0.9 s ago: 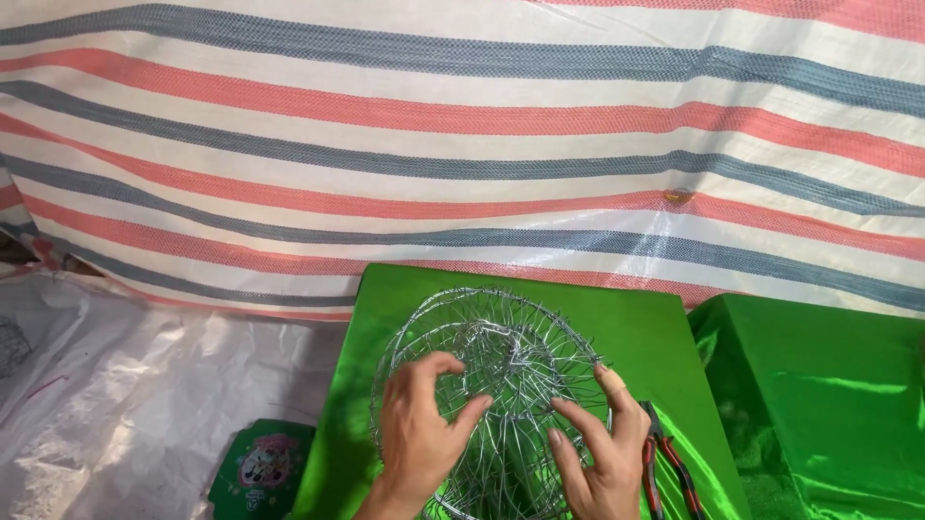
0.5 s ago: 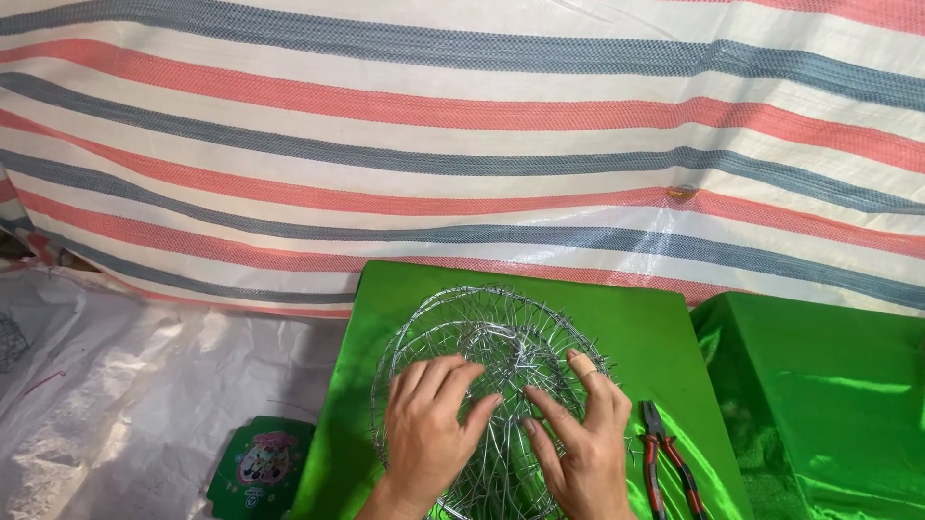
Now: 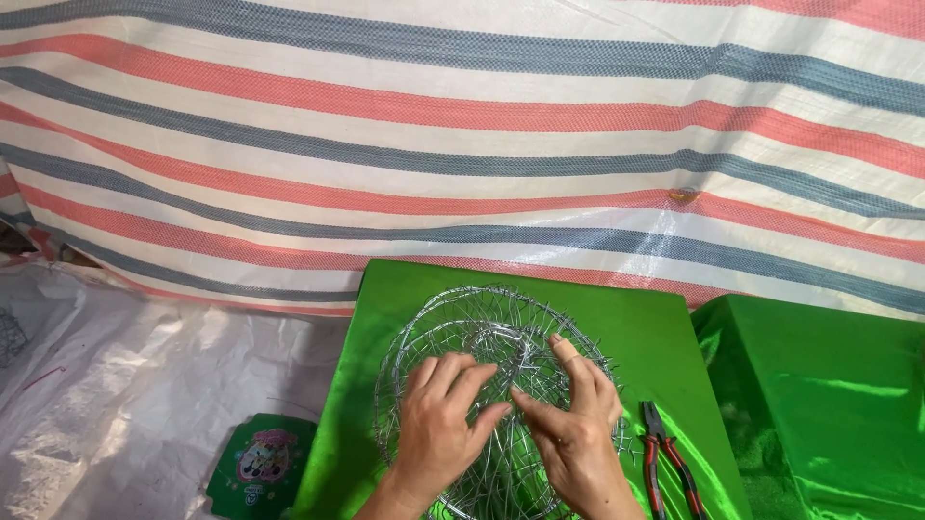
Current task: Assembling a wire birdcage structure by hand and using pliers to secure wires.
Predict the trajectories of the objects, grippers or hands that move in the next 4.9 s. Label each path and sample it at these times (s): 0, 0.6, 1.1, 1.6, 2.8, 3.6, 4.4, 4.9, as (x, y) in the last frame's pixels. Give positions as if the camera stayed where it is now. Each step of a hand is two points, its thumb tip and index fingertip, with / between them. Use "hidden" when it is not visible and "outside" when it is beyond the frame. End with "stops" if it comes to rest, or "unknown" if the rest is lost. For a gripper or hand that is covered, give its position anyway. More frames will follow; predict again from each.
left hand: (510, 405)/(491, 366) (499, 396)/(489, 364) (497, 399)/(487, 366) (496, 400)/(485, 368) (495, 401)/(486, 371) (495, 396)/(479, 359) (502, 435)/(486, 390) (498, 435)/(481, 391)
right hand: (528, 414)/(510, 392) (531, 419)/(535, 386) (523, 420)/(521, 394) (521, 419)/(527, 393) (517, 422)/(527, 394) (520, 418)/(536, 387) (571, 421)/(572, 391) (539, 400)/(558, 390)

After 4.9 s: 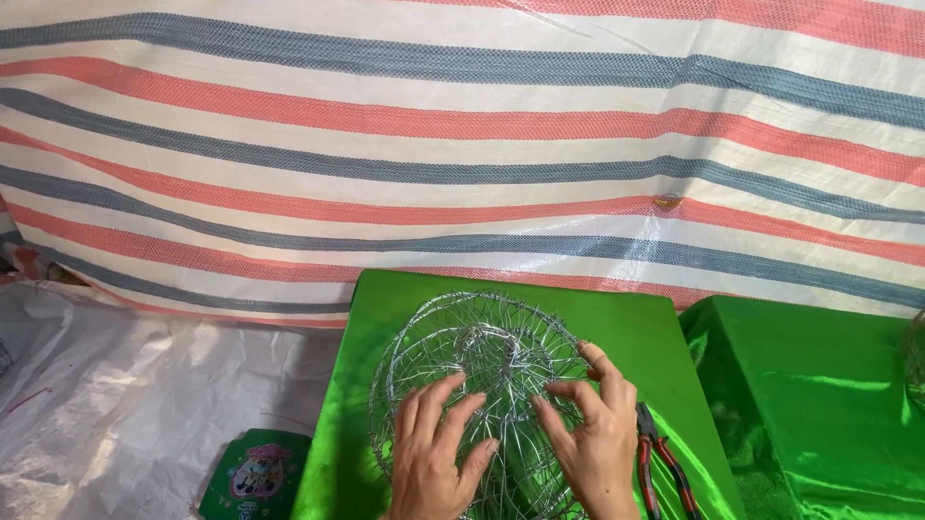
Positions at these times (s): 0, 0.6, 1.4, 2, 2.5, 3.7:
round wire birdcage frame: (488, 410) (491, 413) (494, 390) (496, 389) (497, 389) (492, 395)
left hand: (495, 437)/(477, 394) (386, 436)/(356, 403) (408, 334)/(390, 308) (496, 388)/(469, 323) (504, 402)/(467, 316) (479, 395)/(481, 313)
right hand: (534, 402)/(552, 391) (609, 375)/(610, 350) (555, 431)/(588, 387) (574, 356)/(579, 376) (557, 353)/(546, 375) (550, 382)/(535, 397)

